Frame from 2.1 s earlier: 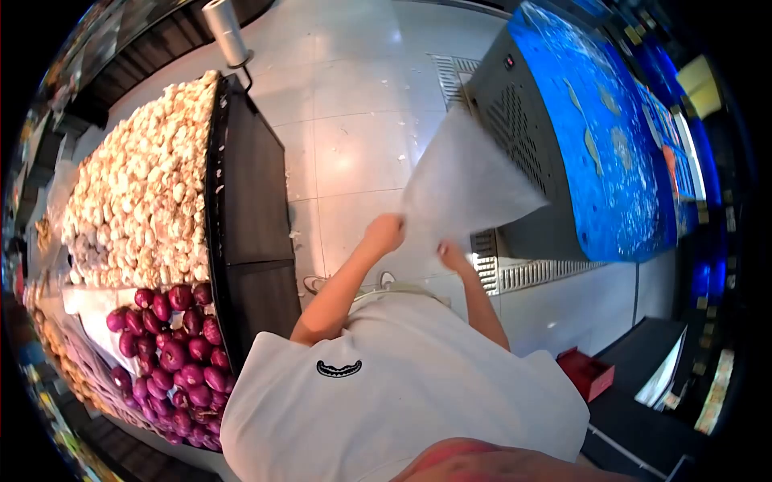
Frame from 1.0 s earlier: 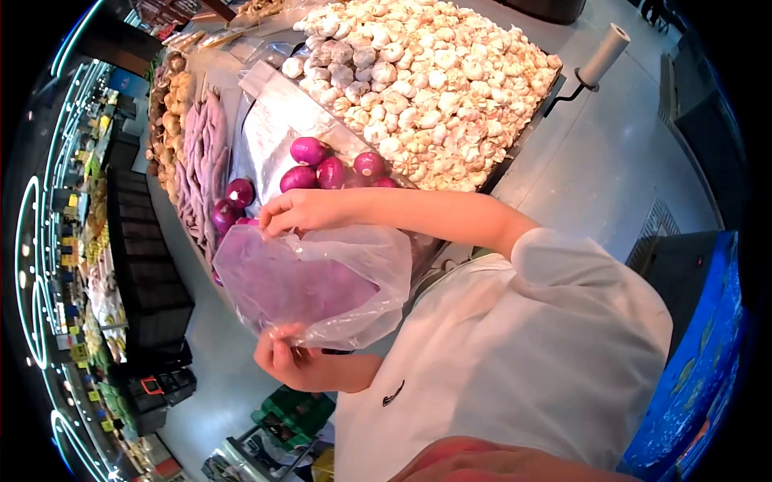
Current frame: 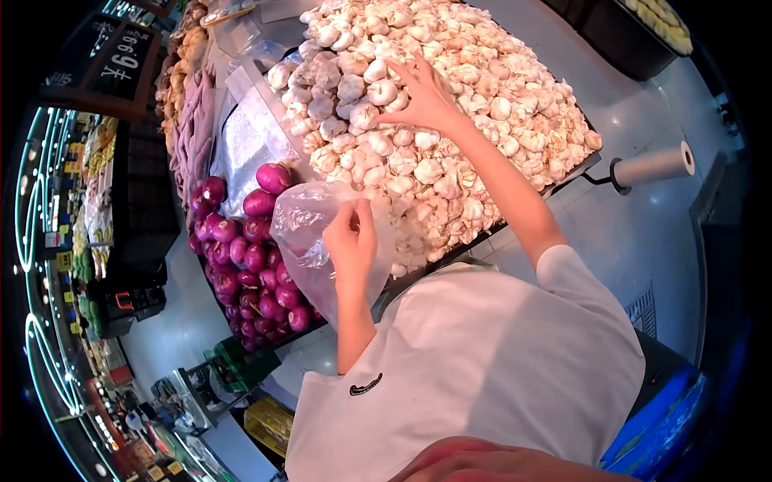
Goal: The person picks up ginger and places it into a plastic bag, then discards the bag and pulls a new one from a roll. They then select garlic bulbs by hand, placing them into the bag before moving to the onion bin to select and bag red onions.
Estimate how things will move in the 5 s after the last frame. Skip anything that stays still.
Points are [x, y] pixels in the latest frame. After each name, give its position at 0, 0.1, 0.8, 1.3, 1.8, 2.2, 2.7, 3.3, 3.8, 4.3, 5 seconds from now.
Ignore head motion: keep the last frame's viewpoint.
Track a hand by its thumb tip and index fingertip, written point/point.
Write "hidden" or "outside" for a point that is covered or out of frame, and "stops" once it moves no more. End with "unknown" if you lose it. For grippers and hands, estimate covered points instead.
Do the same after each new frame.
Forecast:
clear plastic bag: [316, 241] [315, 241] [308, 246] [229, 315] [282, 258] [301, 257] [233, 315] [289, 268] [284, 282] [274, 293] [277, 298]
handful of garlic bulbs: [376, 87] [376, 87] [376, 87] [343, 93] [312, 101] [311, 94] [320, 87] [330, 72] [314, 78] [315, 84] [315, 96]
left hand: [362, 203]/[362, 220] [362, 210]/[362, 224] [354, 218]/[353, 237] [219, 421]/[244, 392] [209, 301]/[231, 321] [217, 283]/[233, 310] [165, 399]/[178, 387] [340, 193]/[339, 213] [313, 215]/[316, 234] [304, 229]/[306, 245] [303, 236]/[304, 251]
right hand: [382, 118]/[392, 65] [368, 124]/[367, 67] [344, 128]/[318, 81] [346, 111]/[331, 78] [332, 123]/[320, 90] [323, 117]/[320, 82] [321, 113]/[324, 82] [328, 93]/[334, 66] [316, 92]/[326, 67] [320, 91]/[328, 72] [333, 106]/[335, 73]

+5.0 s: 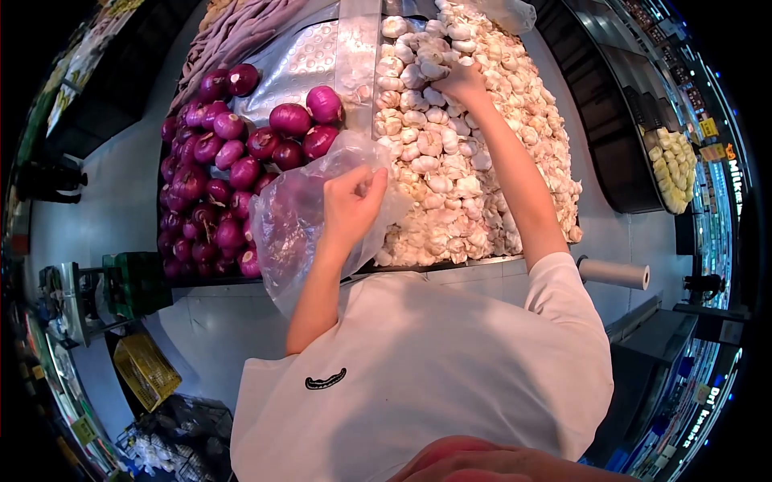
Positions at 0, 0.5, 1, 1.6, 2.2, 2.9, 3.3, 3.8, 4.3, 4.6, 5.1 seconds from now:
clear plastic bag: [302, 223] [306, 218] [310, 213] [300, 214] [356, 224] [342, 171] [360, 167] stops
handful of garlic bulbs: [439, 69] [434, 65] [431, 62] [444, 101] [381, 190] hidden hidden hidden hidden hidden hidden
right hand: [431, 86]/[448, 64] [426, 89]/[446, 57] [423, 81]/[443, 61] [454, 76]/[429, 79] [401, 185]/[383, 191] [342, 152]/[343, 145] [400, 90]/[405, 73] [385, 74]/[400, 35] [387, 88]/[408, 47] [388, 86]/[407, 53] [387, 84]/[402, 54]

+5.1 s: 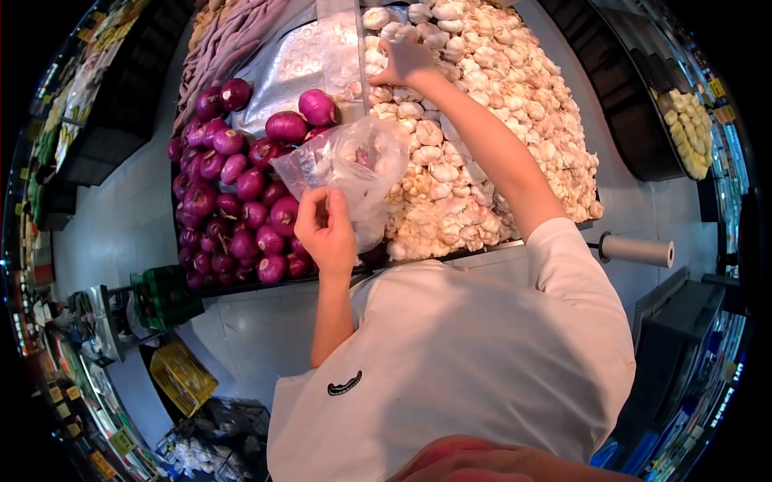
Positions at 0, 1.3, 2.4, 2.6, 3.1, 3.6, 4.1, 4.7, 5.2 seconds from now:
clear plastic bag: [347, 171] [340, 175] [325, 190] [320, 186] [329, 190] [330, 183] [332, 177] [327, 187] [317, 187]
handful of garlic bulbs: [401, 43] [411, 97] [309, 187] hidden hidden hidden hidden hidden hidden
left hand: [336, 190]/[338, 196] [333, 191]/[333, 198] [387, 231]/[378, 231] [367, 225]/[358, 224] [299, 224]/[293, 224] [296, 229]/[292, 229] [296, 225]/[294, 226] [296, 228]/[291, 227] [280, 223]/[276, 221]
right hand: [374, 78]/[386, 45] [434, 65]/[399, 76] [325, 152]/[311, 155] [326, 171]/[314, 168] [381, 92]/[395, 62] [373, 47]/[371, 7] [372, 47]/[365, 19] [378, 49]/[366, 28] [370, 54]/[372, 28]

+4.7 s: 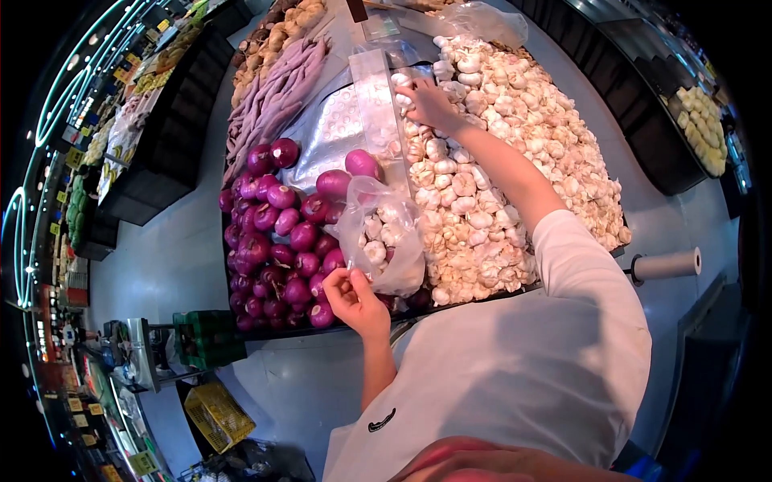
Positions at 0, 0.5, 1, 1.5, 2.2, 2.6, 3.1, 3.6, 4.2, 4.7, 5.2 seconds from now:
clear plastic bag: [380, 236] [371, 237] [359, 233] [361, 232] [364, 230] [366, 229] stops
handful of garlic bulbs: [405, 92] [405, 92] [405, 92] [405, 92] [405, 92] [404, 88] [408, 87] [412, 80] stops
left hand: [354, 272]/[349, 271] [339, 267]/[336, 266] [330, 265]/[328, 264] unknown
right hand: [410, 110]/[398, 90] [404, 114]/[402, 89] [403, 114]/[401, 90] [403, 110]/[403, 90] [416, 106]/[407, 88] [412, 110]/[394, 82] [413, 106]/[401, 85] [419, 94]/[408, 78] [411, 90]/[403, 67] stops

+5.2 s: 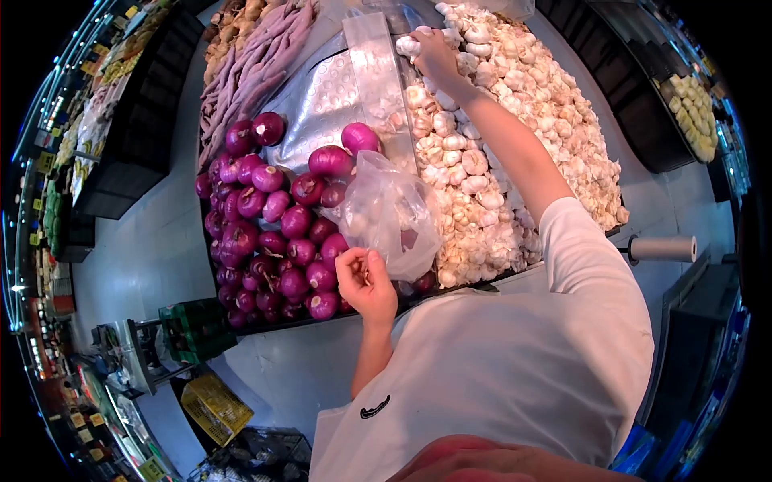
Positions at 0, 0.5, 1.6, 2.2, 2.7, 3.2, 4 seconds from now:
clear plastic bag: [388, 214] [388, 213] [389, 209] [382, 219] [369, 232] [370, 243] [407, 227]
handful of garlic bulbs: [414, 43] [408, 43] [412, 44] [441, 79] [417, 149] [380, 255] hidden
left hand: [372, 253]/[367, 253] [373, 250]/[367, 250] [381, 240]/[376, 240] [367, 252]/[361, 251] [401, 282]/[392, 278] [365, 284]/[358, 281] [376, 279]/[371, 282]
right hand: [418, 56]/[410, 35] [406, 55]/[405, 31] [412, 55]/[410, 33] [424, 82]/[435, 63] [374, 238]/[364, 218] [364, 222]/[359, 214] [455, 59]/[480, 26]

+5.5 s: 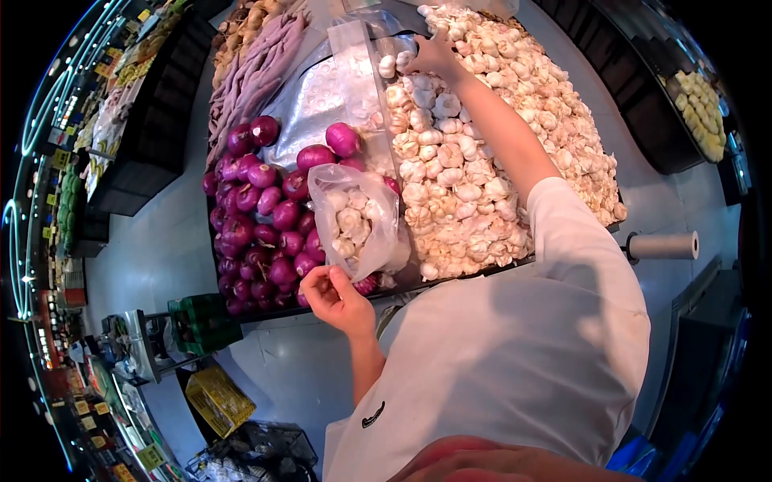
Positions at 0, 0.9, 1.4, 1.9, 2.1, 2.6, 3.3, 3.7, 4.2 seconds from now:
handful of garlic bulbs: [408, 60] [405, 61] [396, 66] [392, 64] [392, 63] [391, 66] [389, 64] [388, 61] [394, 70]
left hand: [333, 268]/[327, 268] [328, 267]/[323, 268] [345, 254]/[339, 253] [347, 256]/[342, 255] [349, 254]/[344, 253] [354, 252]/[349, 252] [353, 258]/[347, 257] [348, 261]/[343, 263] [345, 258]/[339, 261]
right hand: [407, 70]/[414, 31] [393, 78]/[417, 46] [388, 86]/[394, 49] [388, 79]/[397, 50] [390, 76]/[395, 48] [389, 80]/[388, 56] [388, 77]/[388, 53] [388, 84]/[387, 55] [395, 95]/[395, 72]

